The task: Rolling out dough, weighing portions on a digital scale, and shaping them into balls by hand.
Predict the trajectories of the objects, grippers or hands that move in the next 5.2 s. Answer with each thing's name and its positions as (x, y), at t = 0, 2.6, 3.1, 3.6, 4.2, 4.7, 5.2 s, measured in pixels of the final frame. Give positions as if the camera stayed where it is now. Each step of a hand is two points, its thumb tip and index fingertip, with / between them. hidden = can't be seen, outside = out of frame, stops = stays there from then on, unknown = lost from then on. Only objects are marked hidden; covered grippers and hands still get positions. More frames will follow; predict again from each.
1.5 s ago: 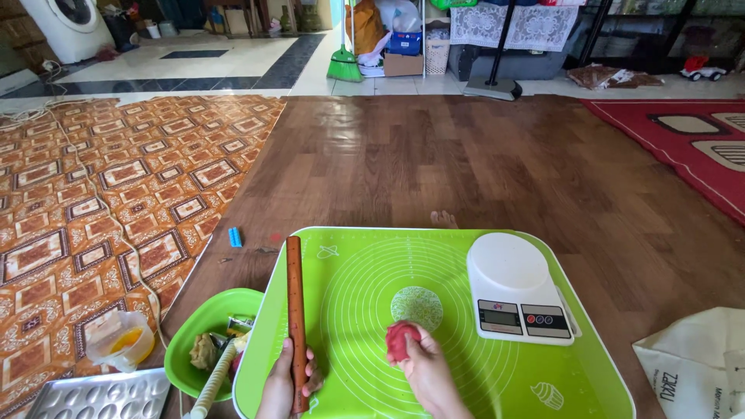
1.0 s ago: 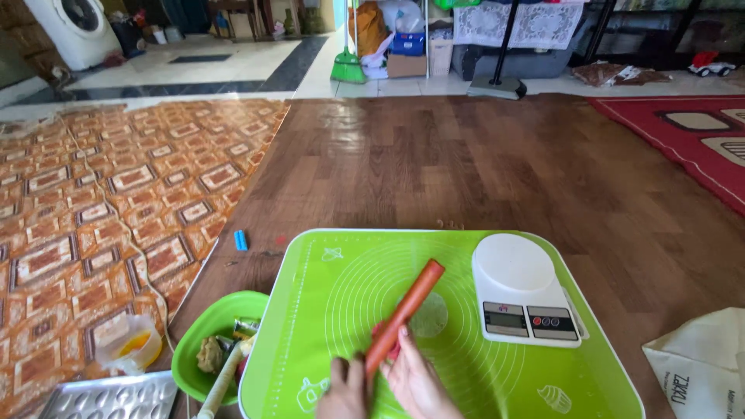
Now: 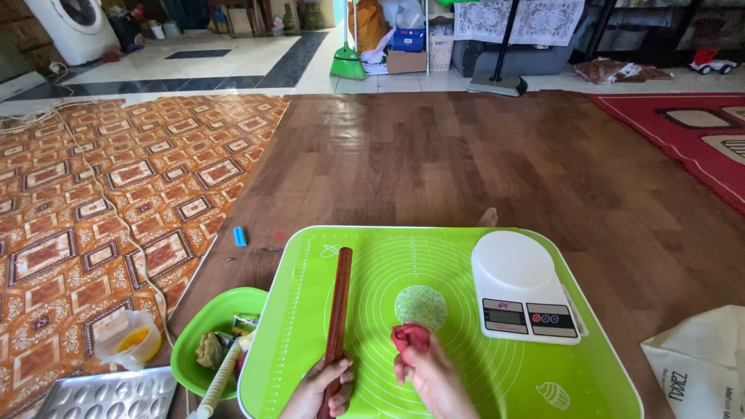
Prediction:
wooden rolling pin: (336, 329) (435, 343) stops
small red dough portion: (410, 339) hidden hidden (378, 384) (386, 378) (395, 372) (378, 369)

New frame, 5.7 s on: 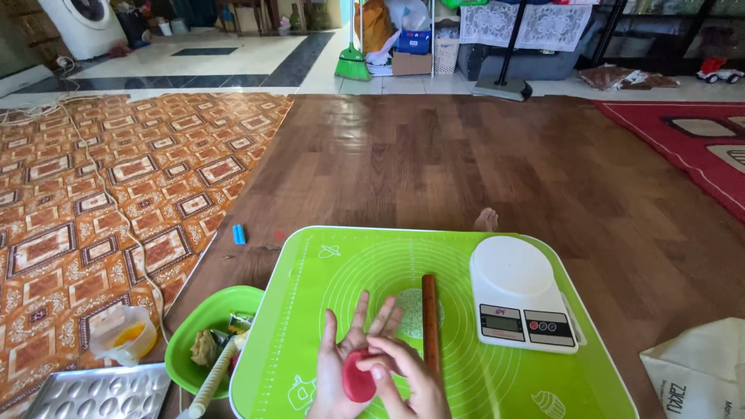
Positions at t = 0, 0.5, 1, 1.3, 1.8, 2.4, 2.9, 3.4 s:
small red dough portion: (359, 375) (377, 402) (388, 389) (394, 383) (374, 373) (358, 377) hidden hidden
left hand: (328, 312)/(371, 290) (348, 319)/(392, 295) (353, 307)/(370, 282) (342, 307)/(360, 298) (336, 313)/(349, 275) (340, 321)/(357, 295) (362, 360)/(361, 314) (341, 308)/(377, 271)
right hand: (376, 367)/(371, 337) (395, 349)/(380, 301) (404, 332)/(385, 298) (419, 332)/(392, 319) (402, 361)/(397, 337) (416, 328)/(411, 291) (341, 405)/(332, 320) (354, 336)/(377, 271)

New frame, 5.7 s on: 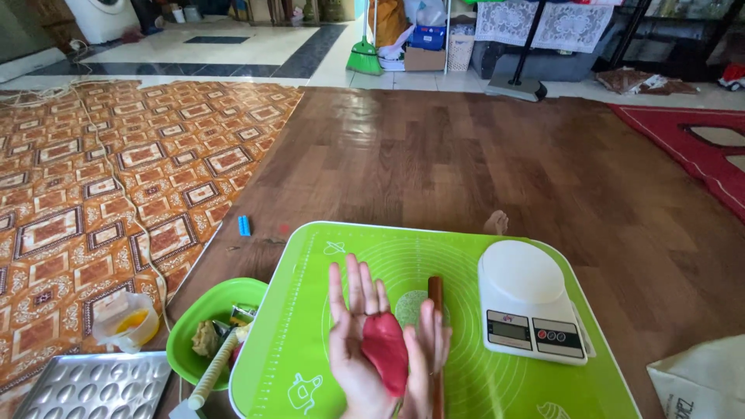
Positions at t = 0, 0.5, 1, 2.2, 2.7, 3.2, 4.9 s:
small red dough portion: (385, 350) (393, 368) (402, 387) (377, 366) (376, 390) hidden (353, 357)
left hand: (341, 317)/(333, 270) (460, 392)/(448, 335) (388, 351)/(376, 274) (334, 310)/(361, 275) unknown

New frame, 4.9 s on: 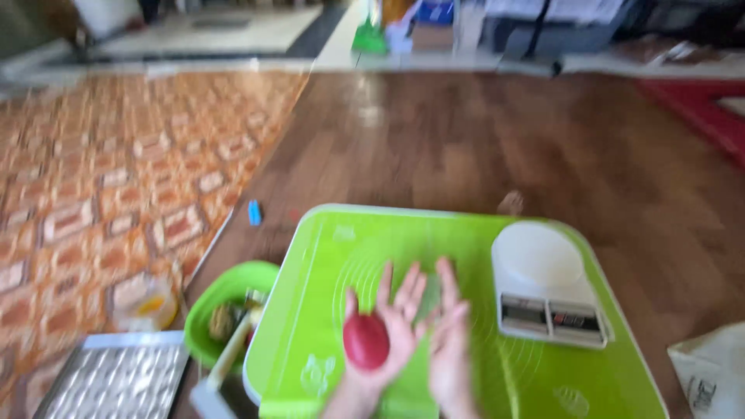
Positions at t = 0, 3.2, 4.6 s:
small red dough portion: (365, 340) (364, 258) (364, 258)
large red dough lump: hidden (189, 302) (475, 259)
left hand: (347, 288)/(390, 262) (159, 300)/(187, 290) (461, 245)/(478, 249)
right hand: (464, 308)/(441, 265) (511, 364)/(507, 351) (554, 353)/(565, 328)

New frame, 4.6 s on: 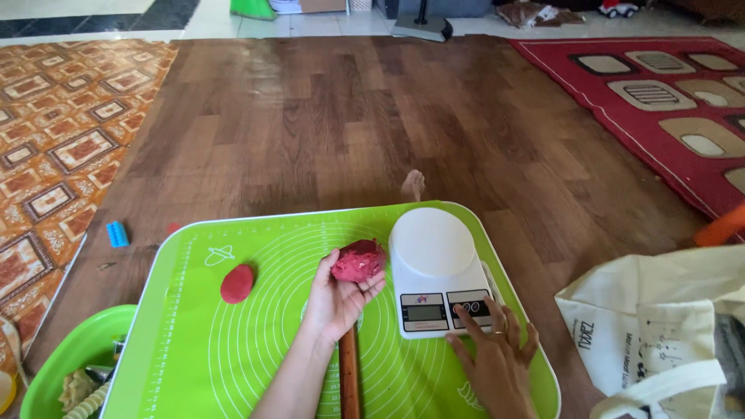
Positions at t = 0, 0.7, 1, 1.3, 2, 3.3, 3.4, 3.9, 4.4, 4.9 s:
large red dough lump: (359, 261) (333, 286) (306, 292) (319, 283) (309, 334) (405, 247) (404, 248) (402, 246) (394, 248) (393, 248)
white digital kitchen scale: (438, 272) (431, 271) (421, 281) (416, 287) (396, 335) (395, 344) stops
left hand: (339, 250)/(364, 246) (322, 281)/(336, 268) (291, 286)/(310, 271) (299, 276)/(330, 262) (291, 321)/(324, 310) (416, 259)/(400, 227) (415, 258)/(394, 227) (406, 256)/(384, 231) (394, 252)/(389, 224) (392, 245)/(388, 230)
right hand: (450, 338)/(458, 309) (424, 305)/(467, 252) (413, 325)/(459, 268) (404, 335)/(462, 280) (391, 393)/(441, 329) (439, 237)/(435, 225) (437, 238)/(434, 227) (422, 247)/(425, 232) (404, 259)/(410, 230) (387, 273)/(403, 234)

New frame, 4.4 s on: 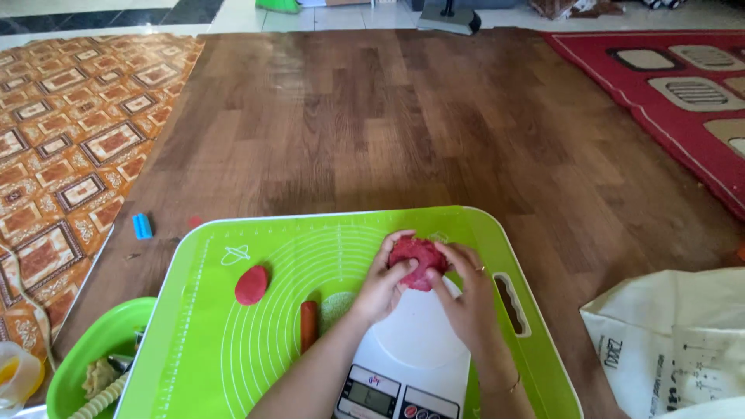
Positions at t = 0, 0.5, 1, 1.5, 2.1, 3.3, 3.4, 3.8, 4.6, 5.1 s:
large red dough lump: (417, 261) (416, 261) (412, 259) (409, 260) (435, 264) (427, 291) (408, 311) (389, 328) (379, 321) (376, 317)
left hand: (417, 265)/(412, 235) (415, 257)/(410, 241) (414, 246)/(408, 234) (411, 247)/(405, 234) (436, 252)/(427, 240) (427, 278)/(408, 260) (411, 299)/(393, 282) (387, 324)/(372, 306) (372, 312)/(360, 300) (373, 309)/(358, 298)
right hand: (428, 274)/(435, 243) (409, 288)/(428, 247) (405, 283)/(427, 251) (405, 285)/(425, 255) (437, 288)/(456, 257) (442, 316)/(453, 279) (428, 335)/(434, 296) (407, 354)/(407, 319) (396, 334)/(396, 302) (399, 324)/(404, 311)

